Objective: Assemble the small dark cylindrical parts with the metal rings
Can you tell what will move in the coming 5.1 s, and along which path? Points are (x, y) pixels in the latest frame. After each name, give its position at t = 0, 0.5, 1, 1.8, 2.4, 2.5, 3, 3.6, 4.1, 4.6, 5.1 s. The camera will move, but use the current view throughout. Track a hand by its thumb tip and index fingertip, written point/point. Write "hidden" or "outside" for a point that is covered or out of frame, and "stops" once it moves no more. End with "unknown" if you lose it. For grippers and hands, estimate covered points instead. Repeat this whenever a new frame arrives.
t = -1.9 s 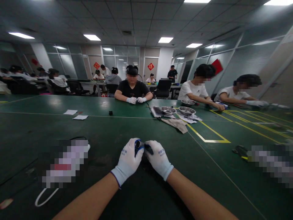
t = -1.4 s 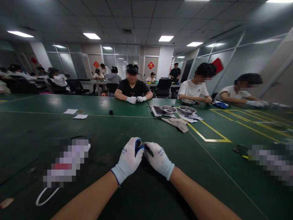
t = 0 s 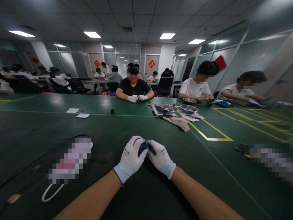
right hand: (147, 149)/(142, 146) (146, 151)/(143, 138) (147, 148)/(144, 136) (147, 149)/(143, 136) (147, 147)/(144, 137) (147, 147)/(144, 137) (147, 147)/(144, 138) (147, 148)/(143, 138) (147, 148)/(143, 138) (147, 148)/(143, 137) (146, 148)/(145, 134)

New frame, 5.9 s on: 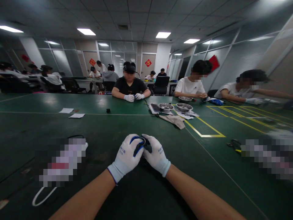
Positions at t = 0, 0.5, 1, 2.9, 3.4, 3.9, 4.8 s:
dark cylindrical part with metal rim: (143, 141) (144, 142) (142, 142) (134, 137) (135, 138) (134, 137) (140, 140)
left hand: (141, 146)/(143, 141) (140, 147)/(143, 140) (140, 146)/(142, 138) (136, 140)/(134, 132) (137, 140)/(135, 132) (135, 140)/(134, 131) (139, 144)/(140, 135)

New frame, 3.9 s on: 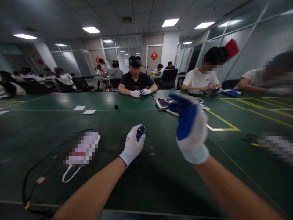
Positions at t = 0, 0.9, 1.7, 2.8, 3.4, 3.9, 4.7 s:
dark cylindrical part with metal rim: (142, 131) (148, 133) (146, 132) (142, 133) (142, 132) (145, 119) (135, 103)
dark cylindrical part with metal rim: hidden (201, 131) hidden hidden (174, 124) (173, 124) (160, 127)
left hand: (143, 134)/(142, 126) (147, 137)/(148, 129) (145, 137)/(147, 128) (141, 138)/(145, 132) (146, 141)/(144, 136) (148, 129)/(144, 123) (145, 134)/(145, 132)
right hand: (170, 111)/(167, 102) (150, 138)/(146, 130) (180, 127)/(188, 126) unknown

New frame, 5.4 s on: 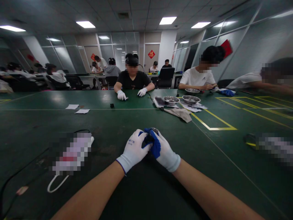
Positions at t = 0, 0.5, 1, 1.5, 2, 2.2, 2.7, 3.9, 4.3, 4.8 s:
dark cylindrical part with metal rim: (151, 134) (151, 133) (172, 126) (156, 135) (161, 130) (151, 139) (155, 135) (157, 134) (157, 135) (164, 129)
left hand: (149, 143)/(150, 138) (146, 141)/(148, 137) (145, 141)/(147, 135) (147, 142)/(150, 135) (143, 134)/(146, 133) (144, 135)/(149, 133) (142, 140)/(144, 133) (138, 148)/(137, 136) (145, 141)/(144, 142) (145, 134)/(145, 138)
right hand: (150, 133)/(147, 131) (154, 131)/(151, 127) (163, 125)/(164, 125) (147, 135)/(149, 137) (152, 131)/(154, 130) (143, 142)/(144, 136) (147, 136)/(148, 131) (149, 134)/(149, 130) (149, 134)/(149, 131) (155, 128)/(156, 127)

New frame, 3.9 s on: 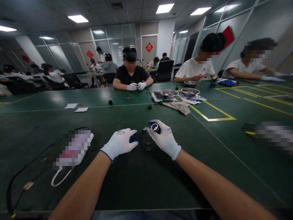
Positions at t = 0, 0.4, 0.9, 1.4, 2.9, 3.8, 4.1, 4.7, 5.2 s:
dark cylindrical part with metal rim: (155, 127) (155, 128) (162, 123) (166, 121) (157, 129) (156, 130) (154, 131) (152, 135) (151, 140)
small dark metal insert: (144, 129) (144, 129) (145, 131) (141, 115) hidden hidden hidden hidden hidden
small metal ring: (148, 143) (148, 143) (148, 143) (148, 143) hidden hidden (144, 131) hidden hidden
left hand: (137, 142)/(136, 131) (144, 135)/(143, 137) (144, 128)/(144, 133) (143, 126)/(142, 126) (146, 143)/(150, 141) (146, 144)/(147, 141) (142, 134)/(146, 131) (148, 137)/(150, 136) (148, 141)/(151, 142)
right hand: (147, 127)/(147, 124) (147, 128)/(147, 125) (153, 121)/(154, 121) (156, 119)/(157, 120) (150, 131)/(153, 130) (150, 131)/(152, 130) (151, 134)/(150, 131) (147, 139)/(149, 139) (147, 143)/(148, 142)

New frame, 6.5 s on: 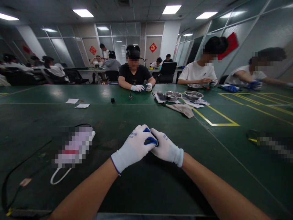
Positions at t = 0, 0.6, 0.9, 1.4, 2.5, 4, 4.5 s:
dark cylindrical part with metal rim: (156, 142) (156, 147) (156, 148) (156, 141) (156, 137) (166, 125) (161, 124)
left hand: (154, 143)/(155, 143) (154, 148)/(154, 149) (154, 148)/(154, 150) (148, 134)/(151, 131) (154, 143)/(156, 140) (147, 141)/(156, 141) (148, 142)/(150, 140)
right hand: (147, 146)/(148, 141) (149, 151)/(142, 145) (149, 152)/(142, 148) (150, 145)/(151, 139) (150, 142)/(152, 137) (159, 127)/(163, 125) (156, 125)/(158, 123)

